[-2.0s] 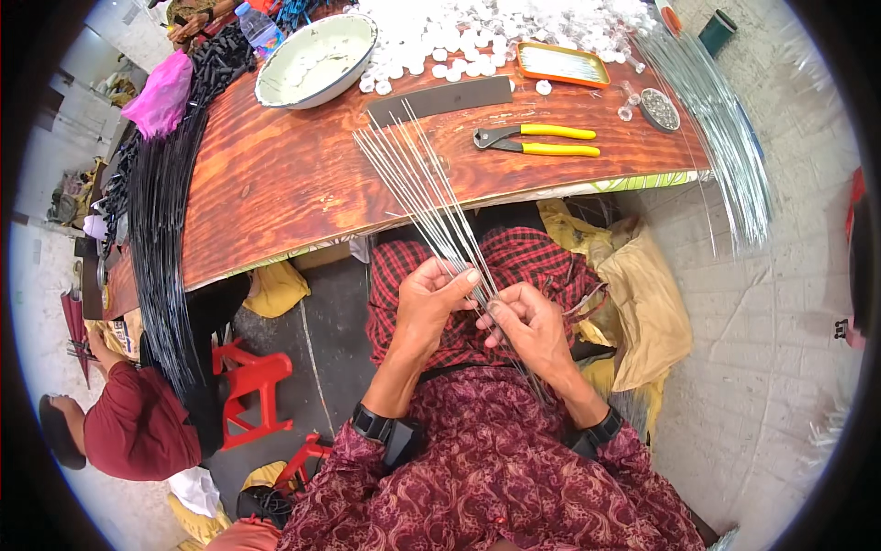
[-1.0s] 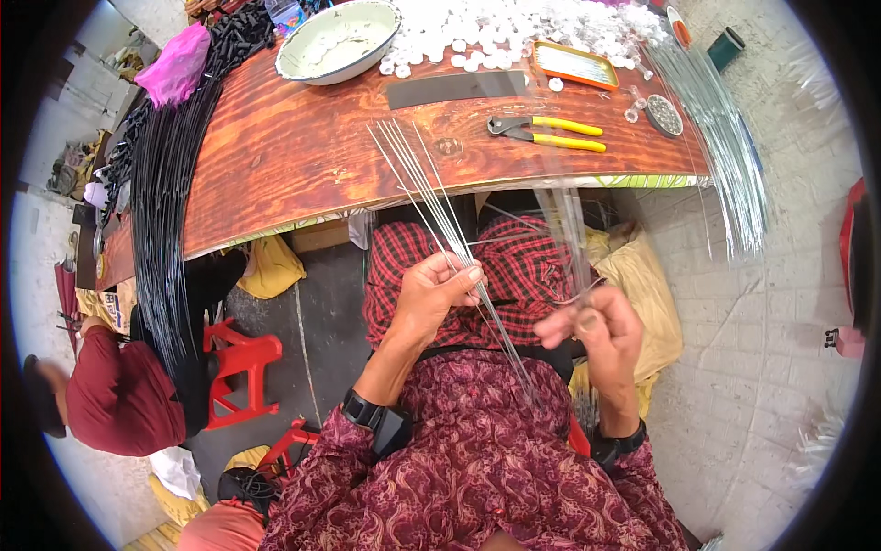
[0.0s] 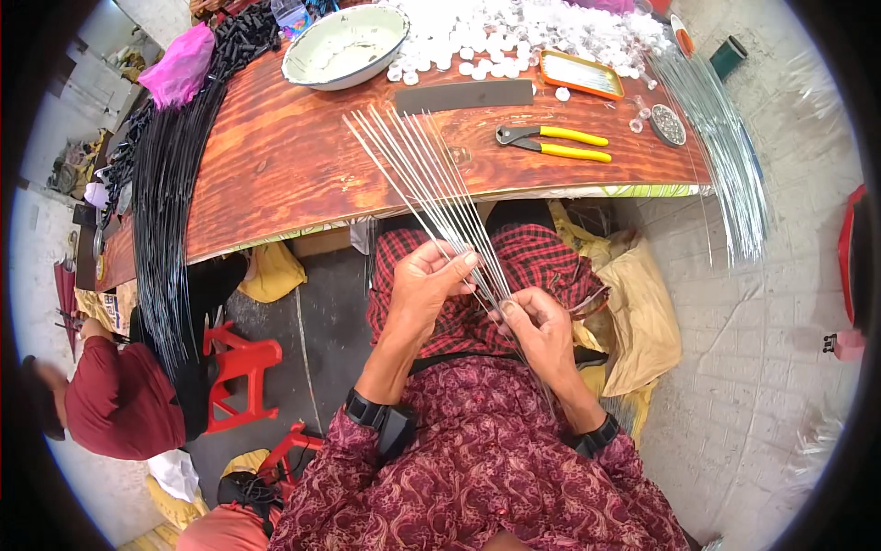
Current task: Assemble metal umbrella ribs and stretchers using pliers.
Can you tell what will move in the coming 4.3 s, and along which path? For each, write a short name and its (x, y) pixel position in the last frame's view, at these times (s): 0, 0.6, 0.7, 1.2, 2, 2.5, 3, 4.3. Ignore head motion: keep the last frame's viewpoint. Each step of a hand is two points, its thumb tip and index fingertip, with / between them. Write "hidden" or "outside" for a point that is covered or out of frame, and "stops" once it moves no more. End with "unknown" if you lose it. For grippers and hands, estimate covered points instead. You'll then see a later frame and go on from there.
bundle of silver umbrella ribs: (475, 262) (493, 250) (493, 250) (491, 254) (490, 258) stops
left hand: (471, 257)/(469, 252) (485, 242)/(486, 243) (481, 242)/(482, 243) (476, 244)/(478, 248) (477, 247)/(479, 248) (480, 250)/(484, 256) stops

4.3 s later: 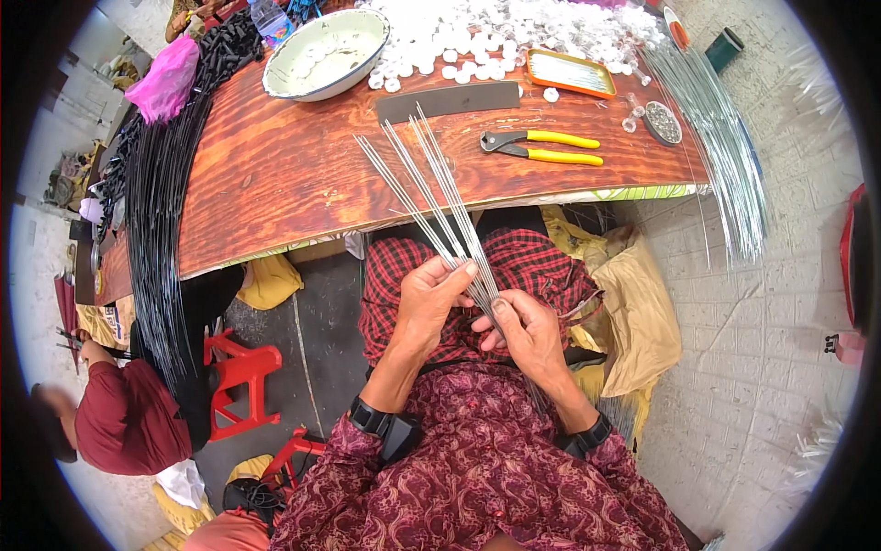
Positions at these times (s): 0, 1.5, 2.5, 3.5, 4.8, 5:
bundle of silver umbrella ribs: (472, 269) (466, 264) (468, 264) (469, 264) (454, 250) (445, 251)
single silver umbrella rib: hidden (484, 245) (487, 244) hidden (701, 182) (725, 156)
right hand: (498, 304)/(487, 306) (505, 305)/(492, 302) (498, 310)/(494, 308) (500, 309)/(493, 311) (694, 218)/(683, 218) (725, 144)/(722, 155)

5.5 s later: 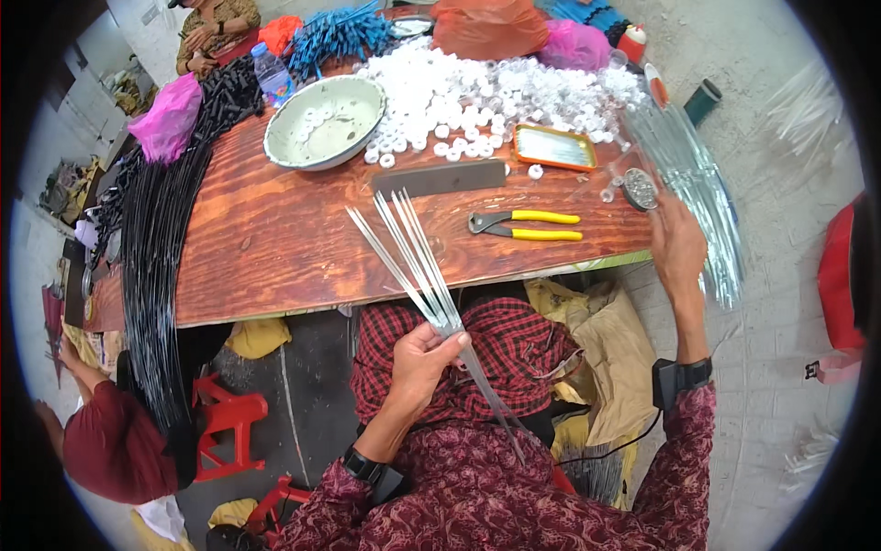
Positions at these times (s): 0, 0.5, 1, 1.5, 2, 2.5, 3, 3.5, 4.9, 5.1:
bundle of silver umbrella ribs: (446, 322) (450, 330) (456, 311) (437, 302) (455, 308) (458, 288) (440, 342) (462, 227) (428, 260) (426, 257)
left hand: (463, 337)/(462, 328) (463, 338)/(461, 329) (464, 316)/(471, 309) (447, 311)/(454, 307) (462, 309)/(472, 303) (452, 276)/(467, 283) (470, 370)/(476, 310) (481, 233)/(521, 192) (447, 314)/(465, 252) (452, 305)/(472, 249)
right hand: (660, 213)/(664, 200) (494, 375)/(484, 370) (463, 349)/(447, 358) (606, 209)/(614, 186) (468, 364)/(453, 365) (459, 291)/(443, 304) (468, 375)/(447, 385) (474, 290)/(443, 300) (432, 319)/(427, 318) (436, 312)/(438, 307)

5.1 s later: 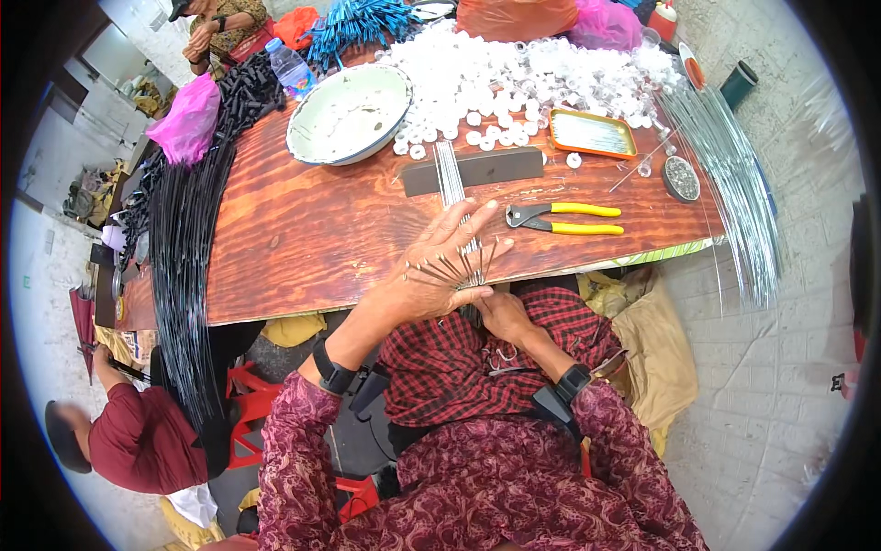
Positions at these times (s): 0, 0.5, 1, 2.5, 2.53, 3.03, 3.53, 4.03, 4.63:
left hand: (489, 299)/(509, 242) (488, 291)/(512, 240) (486, 289)/(507, 242) (440, 261)/(458, 224) (439, 259)/(458, 227) (456, 257)/(472, 228) (460, 247)/(471, 215) (467, 252)/(476, 231) (453, 251)/(466, 234)
right hand: (473, 302)/(475, 296) (557, 234)/(557, 202) (500, 280)/(496, 231) (451, 281)/(451, 259) (451, 281)/(452, 258) (449, 287)/(447, 262) (457, 273)/(456, 251) (456, 282)/(450, 260) (463, 278)/(472, 264)

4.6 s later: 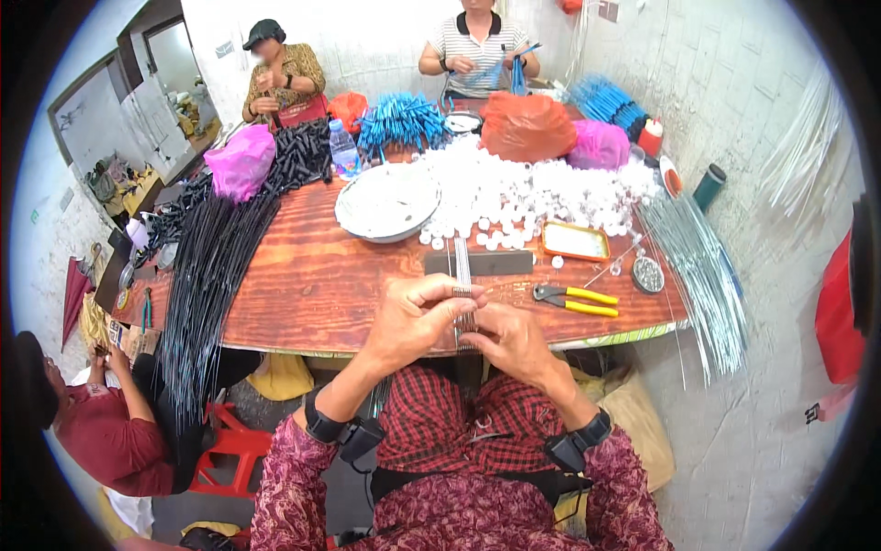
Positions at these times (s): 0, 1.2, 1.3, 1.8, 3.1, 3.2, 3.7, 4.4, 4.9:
bundle of silver umbrella ribs: (464, 303) (481, 292) (481, 291) (476, 298) (475, 304) stops
left hand: (466, 304)/(476, 295) (478, 307)/(488, 296) (479, 307)/(488, 296) (483, 290)/(490, 277) (487, 301)/(494, 287) (487, 300)/(494, 287) (486, 301)/(493, 290) (482, 307)/(493, 290) (483, 308)/(493, 294)
right hand: (466, 337)/(473, 327) (572, 240)/(575, 238) (573, 239)/(576, 237) (543, 271)/(523, 260) (533, 291)/(504, 277) stops

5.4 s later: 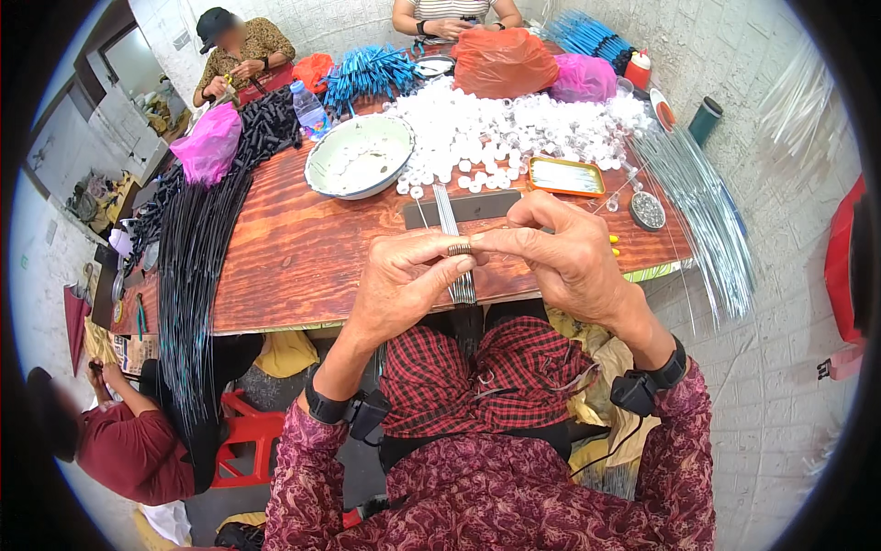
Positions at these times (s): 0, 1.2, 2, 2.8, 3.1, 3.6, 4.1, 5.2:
short thin tie wire: (475, 242) (484, 244) (478, 248) hidden hidden (492, 240) (530, 278) (483, 324)
left hand: (468, 263)/(479, 242) (473, 267)/(484, 247) (484, 268)/(494, 253) (486, 264)/(495, 250) (471, 265)/(479, 266) (481, 297)/(494, 301) (478, 320)/(487, 264) (465, 311)/(478, 252)
right hand: (517, 248)/(487, 238) (526, 252)/(497, 240) (526, 256)/(491, 238) (513, 246)/(492, 235) (483, 256)/(457, 234) (510, 281)/(510, 226) (470, 302)/(468, 286) (458, 318)/(444, 296)

